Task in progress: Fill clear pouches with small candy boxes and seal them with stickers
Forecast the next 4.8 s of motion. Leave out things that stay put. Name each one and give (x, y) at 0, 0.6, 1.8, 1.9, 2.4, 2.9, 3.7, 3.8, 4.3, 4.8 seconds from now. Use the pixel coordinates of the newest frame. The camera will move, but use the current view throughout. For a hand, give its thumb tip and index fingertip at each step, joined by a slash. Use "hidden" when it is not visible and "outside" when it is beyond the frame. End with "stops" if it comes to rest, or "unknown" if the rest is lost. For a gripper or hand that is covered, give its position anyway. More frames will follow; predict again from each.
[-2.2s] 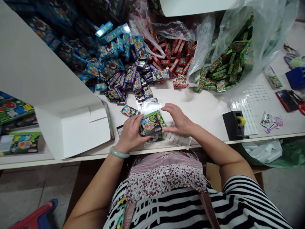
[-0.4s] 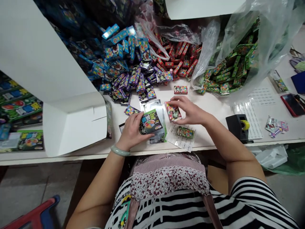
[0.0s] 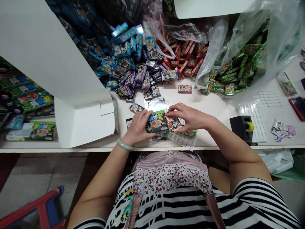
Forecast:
green and black printed clear pouch: (157, 122) (155, 121) (155, 120) (154, 120) (159, 124) (153, 121) (148, 123) (149, 123) (153, 123) (155, 123)
purple candy box: (170, 75) (170, 75) (180, 100) (179, 102) (170, 120) hidden hidden hidden hidden hidden
blue candy box: hidden hidden hidden hidden hidden hidden (143, 80) (149, 87) (177, 102) (192, 103)
blue candy box: hidden hidden hidden hidden hidden hidden (145, 72) (153, 80) (178, 93) (178, 93)
left hand: (157, 134)/(153, 111) (157, 132)/(150, 111) (158, 131)/(150, 110) (158, 131)/(150, 110) (160, 136)/(154, 113) (158, 134)/(148, 111) (152, 135)/(142, 112) (153, 135)/(144, 113) (156, 133)/(149, 112) (157, 133)/(151, 112)
right hand: (175, 132)/(164, 116) (166, 115)/(162, 106) (178, 106)/(181, 94) (178, 110)/(178, 95) (172, 132)/(164, 113) (159, 97)/(156, 94) (150, 78)/(141, 74) (158, 87)/(151, 83) (182, 103)/(180, 99) (193, 105)/(196, 103)

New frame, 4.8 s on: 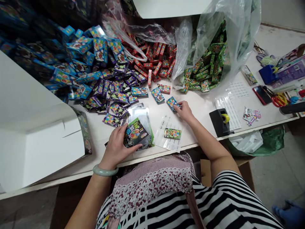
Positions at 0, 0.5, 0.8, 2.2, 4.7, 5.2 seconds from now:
green and black printed clear pouch: (136, 133) (141, 131) (144, 134) (141, 150) hidden hidden
blue candy box: (173, 104) (173, 105) (160, 130) (132, 135) hidden hidden
left hand: (141, 143)/(129, 123) (145, 142)/(134, 121) (147, 145)/(138, 123) (137, 150)/(125, 133) unknown
right hand: (174, 106)/(178, 104) (173, 115)/(168, 101) (164, 140)/(151, 126) (137, 140)/(136, 135) unknown

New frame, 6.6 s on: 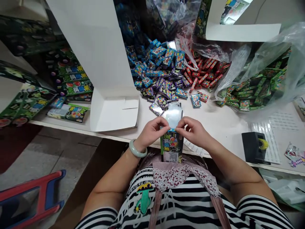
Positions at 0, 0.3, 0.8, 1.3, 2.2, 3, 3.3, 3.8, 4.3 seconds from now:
green and black printed clear pouch: (173, 144) (172, 144) (172, 143) (172, 143) (174, 140) (175, 138) (175, 137) (175, 139) (176, 141)
left hand: (170, 127)/(166, 128) (171, 128)/(167, 129) (169, 127)/(166, 128) (170, 131)/(172, 130) (172, 130)/(174, 126) (175, 129)/(174, 125) (175, 130)/(174, 124) (175, 131)/(172, 126) (177, 132)/(173, 128)
right hand: (175, 129)/(178, 130) (174, 130)/(178, 131) (175, 128)/(177, 130) (177, 127)/(179, 129) (178, 122)/(179, 124) (179, 120)/(180, 123) (180, 119)/(180, 122) (178, 121)/(180, 122) (177, 124)/(183, 124)

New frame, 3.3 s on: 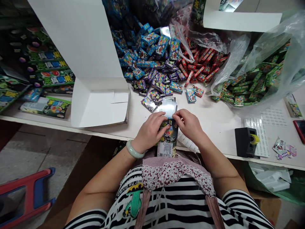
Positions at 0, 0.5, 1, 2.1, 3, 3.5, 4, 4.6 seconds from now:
green and black printed clear pouch: (168, 135) (168, 136) (170, 138) (170, 141) (165, 139) (168, 138) (176, 133) (180, 134)
left hand: (168, 127)/(167, 121) (168, 128)/(165, 123) (169, 129)/(166, 125) (162, 123)/(162, 120) (159, 129)/(158, 125) (158, 129)/(156, 125) (165, 123)/(163, 120) (171, 124)/(168, 123)
right hand: (173, 116)/(173, 119) (171, 117)/(173, 119) (170, 120)/(176, 121) (177, 129)/(177, 129) (174, 129)/(173, 127) (184, 126)/(183, 121) (196, 119)/(195, 119) (181, 122)/(184, 122)

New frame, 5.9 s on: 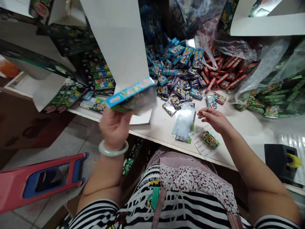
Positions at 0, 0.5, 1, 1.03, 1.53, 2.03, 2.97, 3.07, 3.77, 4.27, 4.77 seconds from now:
green and black printed clear pouch: (132, 97) (137, 101) stops
green and black printed clear pouch: hidden (184, 122) (185, 120) (185, 120) (200, 129) (188, 124) (185, 121) (186, 121) (194, 134) (194, 139) (193, 140)
stack of empty pouches: (184, 123) (184, 123) (185, 125) (186, 125) (191, 117) (192, 110) hidden hidden (189, 112) stops
left hand: (135, 113)/(132, 103) (146, 110)/(146, 104) (180, 128)/(178, 121) (180, 128)/(178, 121) (192, 127)/(190, 118) (180, 120)/(180, 120) (182, 115)/(181, 113) (183, 120)/(183, 117) (187, 125)/(186, 113) (188, 122)/(189, 117) (191, 124)/(187, 126)
right hand: (201, 113)/(200, 114) (192, 120)/(190, 120) (185, 119)/(191, 104) (186, 118)/(191, 105) (204, 119)/(203, 114) (190, 120)/(191, 116) (187, 121)/(188, 122) (191, 120)/(193, 121) (201, 127)/(206, 116) (203, 126)/(204, 122) (198, 126)/(200, 128)

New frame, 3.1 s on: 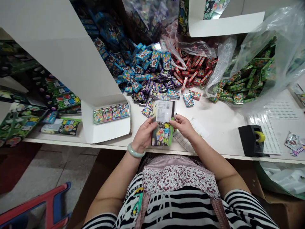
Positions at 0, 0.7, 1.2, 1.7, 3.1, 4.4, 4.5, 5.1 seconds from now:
green and black printed clear pouch: (163, 124) (173, 136) (172, 141) (169, 142) (171, 137) stops
left hand: (160, 124)/(161, 120) (165, 127)/(163, 115) (164, 125)/(165, 120) (167, 126)/(164, 129) (163, 125)/(161, 124) (166, 126)/(165, 127) (167, 126)/(165, 127) (170, 126)/(166, 126)
right hand: (168, 121)/(172, 122) (179, 126)/(183, 114) (180, 126)/(180, 121) (174, 127)/(177, 127) (194, 119)/(194, 119) (171, 124)/(171, 125) (171, 124)/(171, 125) (169, 122)/(170, 122)

